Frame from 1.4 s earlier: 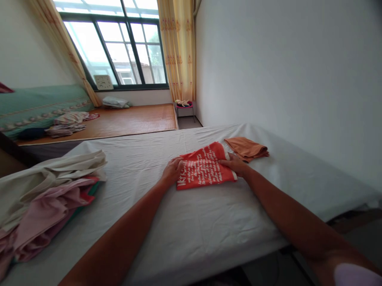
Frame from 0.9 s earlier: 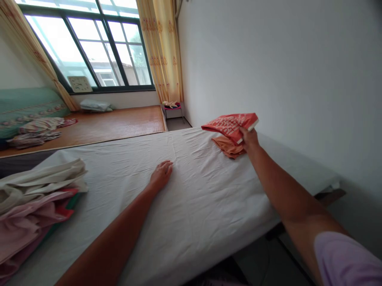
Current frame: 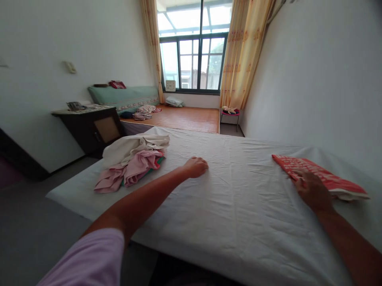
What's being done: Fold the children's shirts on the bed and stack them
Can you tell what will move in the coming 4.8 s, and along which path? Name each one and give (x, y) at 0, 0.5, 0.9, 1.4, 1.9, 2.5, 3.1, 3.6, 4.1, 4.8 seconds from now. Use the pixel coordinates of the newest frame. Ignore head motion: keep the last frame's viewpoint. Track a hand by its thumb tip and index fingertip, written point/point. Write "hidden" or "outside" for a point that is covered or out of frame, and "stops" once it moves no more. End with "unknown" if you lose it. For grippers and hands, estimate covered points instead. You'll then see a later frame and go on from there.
white shirt with cartoon print: (133, 146) (133, 146) (172, 128) (232, 160) (232, 159) (233, 160) (231, 161) (229, 162) (231, 161) (233, 161)
pink shirt: (130, 170) (130, 170) (130, 170) (130, 170) (130, 170) (130, 170) (130, 170) (130, 170) (130, 170) (124, 159)
left hand: (204, 169)/(208, 170) (154, 144)/(151, 143) (172, 114)/(173, 118) (219, 172)/(221, 174) (212, 171)/(216, 171) (166, 151)/(170, 151) (197, 164)/(201, 163) (197, 164)/(201, 162) (197, 165)/(202, 163) (144, 158)/(153, 154)
right hand: (298, 180)/(293, 171) (291, 180)/(284, 174) (273, 178)/(266, 174) (240, 172)/(240, 162) (246, 173)/(242, 166) (247, 174)/(242, 167) (248, 174)/(245, 170) stops

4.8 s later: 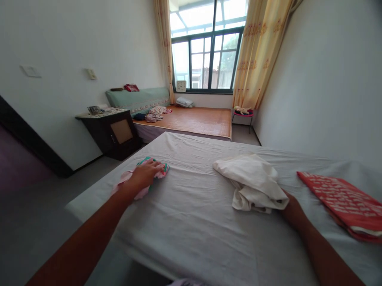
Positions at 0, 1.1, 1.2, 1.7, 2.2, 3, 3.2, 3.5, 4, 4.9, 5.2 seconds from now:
white shirt with cartoon print: (252, 181) (239, 173) (233, 176) (224, 182) (222, 180) (222, 169) (227, 158) (226, 177) (224, 194) (227, 169) (228, 161)
pink shirt: (136, 181) (152, 175) stops
left hand: (155, 172)/(164, 168) (186, 146)/(186, 144) (184, 148)/(184, 145) (196, 203)/(204, 194) (195, 190)/(198, 191) (183, 165)/(184, 164) unknown
right hand: (272, 198)/(267, 188) (295, 147)/(295, 146) (289, 149)/(291, 149) (246, 185)/(245, 189) (247, 197)/(250, 195) (268, 178)/(265, 176) (301, 160)/(301, 157) (291, 167)/(286, 167) (272, 187)/(265, 183) unknown

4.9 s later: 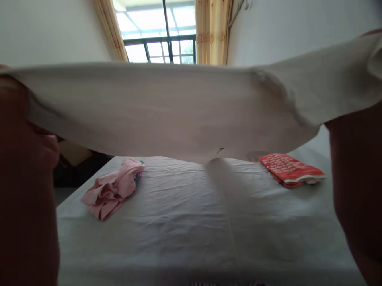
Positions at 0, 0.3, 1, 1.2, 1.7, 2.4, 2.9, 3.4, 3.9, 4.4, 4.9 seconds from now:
white shirt with cartoon print: (196, 164) (196, 156) (221, 132) (209, 177) (206, 167) (210, 172) (208, 173) (209, 172) (207, 174) (204, 171) (210, 173)

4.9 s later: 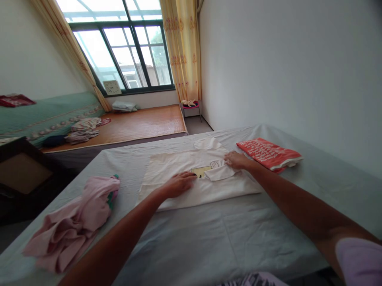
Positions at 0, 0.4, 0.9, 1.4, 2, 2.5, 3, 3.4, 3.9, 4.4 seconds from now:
white shirt with cartoon print: (198, 175) (195, 179) (192, 175) (188, 185) (192, 184) (191, 185) (205, 182) (226, 176) stops
left hand: (191, 185)/(196, 177) (149, 158)/(149, 154) (151, 157)/(154, 155) (140, 191)/(150, 185) (142, 190)/(149, 186) (148, 184)/(141, 182) (169, 172)/(168, 168) (232, 162)/(229, 158) (209, 184)/(212, 178) (202, 185)/(208, 177)
right hand: (224, 161)/(222, 158) (214, 141)/(216, 138) (211, 135)/(213, 136) (235, 191)/(234, 185) (231, 160)/(230, 149) (221, 174)/(214, 171) (255, 151)/(250, 149) (256, 152)/(250, 151) (232, 164)/(229, 155) (238, 166)/(236, 162)

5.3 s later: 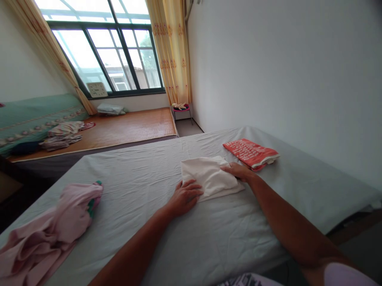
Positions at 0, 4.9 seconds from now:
white shirt with cartoon print: (210, 176) (243, 156)
pink shirt: (51, 233) (176, 181)
left hand: (197, 199)/(205, 195) (141, 190)/(138, 173)
right hand: (221, 169)/(220, 172) (208, 198)/(203, 189)

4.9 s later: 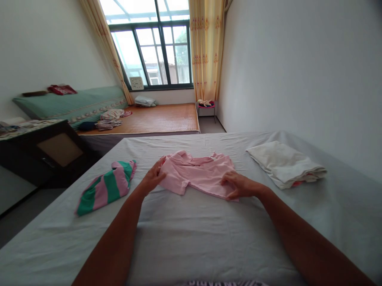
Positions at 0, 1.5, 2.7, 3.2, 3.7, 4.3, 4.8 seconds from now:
pink shirt: (198, 173) (186, 128) (197, 171) (198, 174) (198, 176) (201, 177) (198, 182)
left hand: (168, 174)/(166, 159) (119, 130)/(121, 120) (162, 184)/(165, 176) (167, 181)/(171, 178) (169, 163)/(171, 160) (180, 152)/(179, 153) (167, 182)/(172, 179)
right hand: (228, 197)/(224, 187) (253, 124)/(248, 120) (238, 185)/(234, 181) (235, 179)/(233, 179) (233, 160)/(232, 159) (223, 154)/(226, 154) (238, 176)/(236, 176)

